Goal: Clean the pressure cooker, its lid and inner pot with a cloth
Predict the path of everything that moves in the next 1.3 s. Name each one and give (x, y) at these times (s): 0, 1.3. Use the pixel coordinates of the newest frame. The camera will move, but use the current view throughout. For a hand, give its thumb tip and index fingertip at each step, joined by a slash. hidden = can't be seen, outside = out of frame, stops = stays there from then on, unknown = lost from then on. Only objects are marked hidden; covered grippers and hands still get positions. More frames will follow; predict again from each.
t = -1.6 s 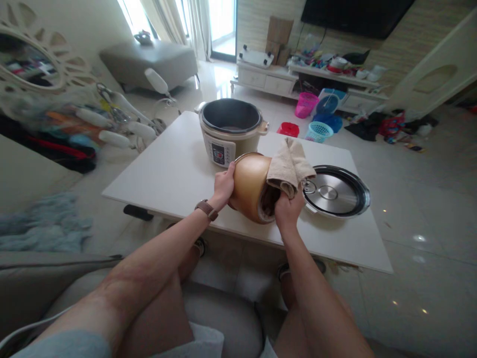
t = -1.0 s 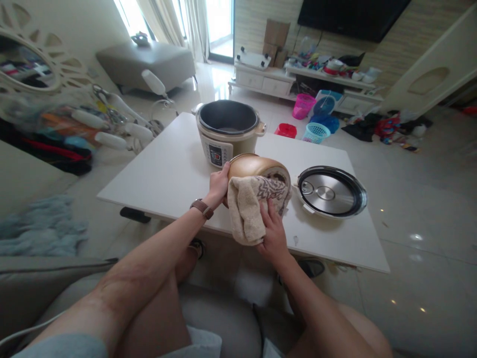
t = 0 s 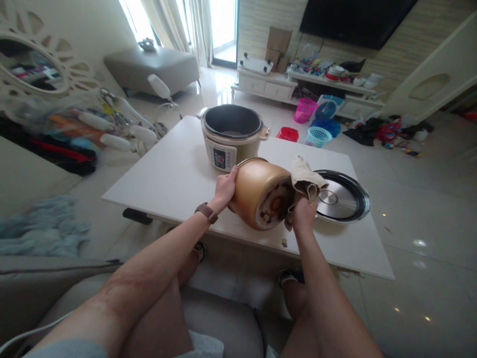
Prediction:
beige cloth: (306, 181) (286, 205)
right hand: (301, 189)/(300, 183) (277, 223)/(285, 209)

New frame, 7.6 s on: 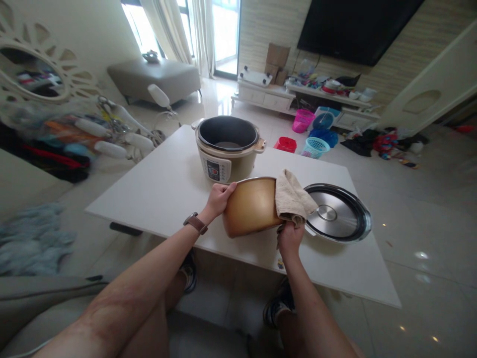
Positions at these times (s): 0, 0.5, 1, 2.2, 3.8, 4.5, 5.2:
beige cloth: hidden (267, 206) (298, 197) (292, 192) hidden (297, 202) (298, 202)

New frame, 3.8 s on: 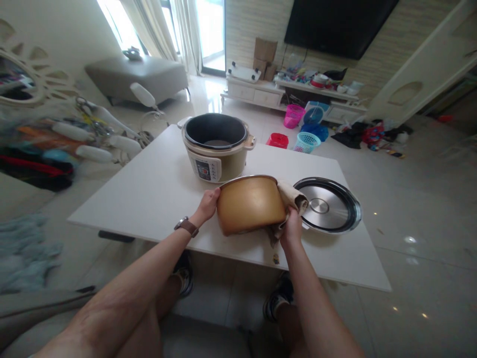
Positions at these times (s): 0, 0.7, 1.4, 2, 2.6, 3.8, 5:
beige cloth: hidden (289, 197) (290, 198) (289, 197) (289, 197) (293, 194) (283, 189)

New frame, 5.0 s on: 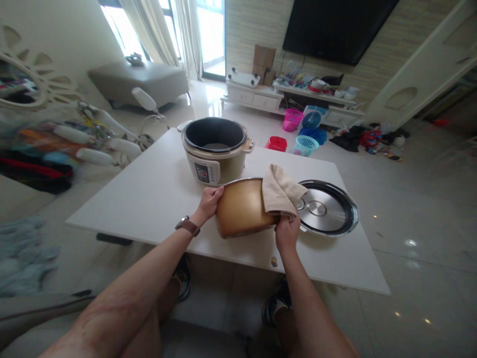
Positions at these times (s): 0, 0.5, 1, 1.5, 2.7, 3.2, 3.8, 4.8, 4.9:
beige cloth: (281, 191) (291, 200) (280, 193) (275, 192) (271, 195) (280, 191) (289, 198) (285, 191) (290, 193)
right hand: (283, 209)/(281, 199) (289, 204)/(286, 200) (276, 213)/(276, 202) (279, 211)/(279, 198) (270, 219)/(270, 205) (282, 211)/(282, 199) (287, 203)/(285, 198) (284, 207)/(282, 199) (288, 205)/(285, 199)

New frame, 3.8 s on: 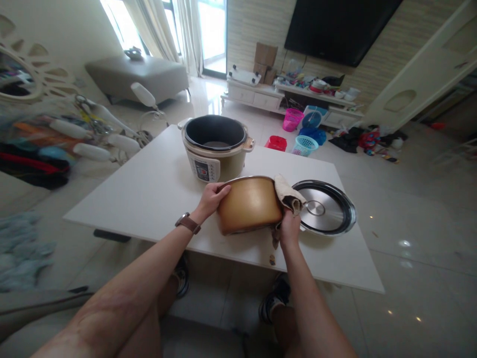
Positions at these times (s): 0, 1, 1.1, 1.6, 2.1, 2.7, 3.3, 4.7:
beige cloth: (288, 197) (285, 191) (290, 192) (288, 194) (258, 200) (289, 200) (282, 191) (288, 195)
right hand: (287, 202)/(284, 197) (284, 206)/(282, 199) (287, 204)/(284, 198) (286, 204)/(284, 198) (266, 222)/(262, 211) (287, 206)/(284, 201) (278, 210)/(278, 200) (285, 204)/(284, 198)

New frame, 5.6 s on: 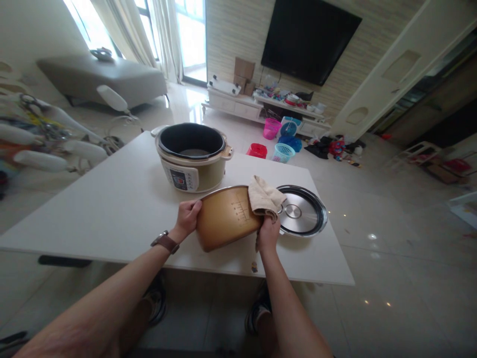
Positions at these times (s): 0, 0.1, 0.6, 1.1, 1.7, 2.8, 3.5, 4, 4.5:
beige cloth: (266, 200) (266, 200) (267, 201) (234, 210) (267, 201) (235, 208) (255, 201) (266, 197) (245, 201)
left hand: (203, 201)/(192, 215) (201, 202)/(191, 216) (212, 198)/(200, 209) (211, 199)/(196, 211) (204, 200)/(192, 212) (209, 200)/(195, 210) (207, 200)/(202, 207) (210, 200)/(197, 210) (211, 200)/(197, 211)

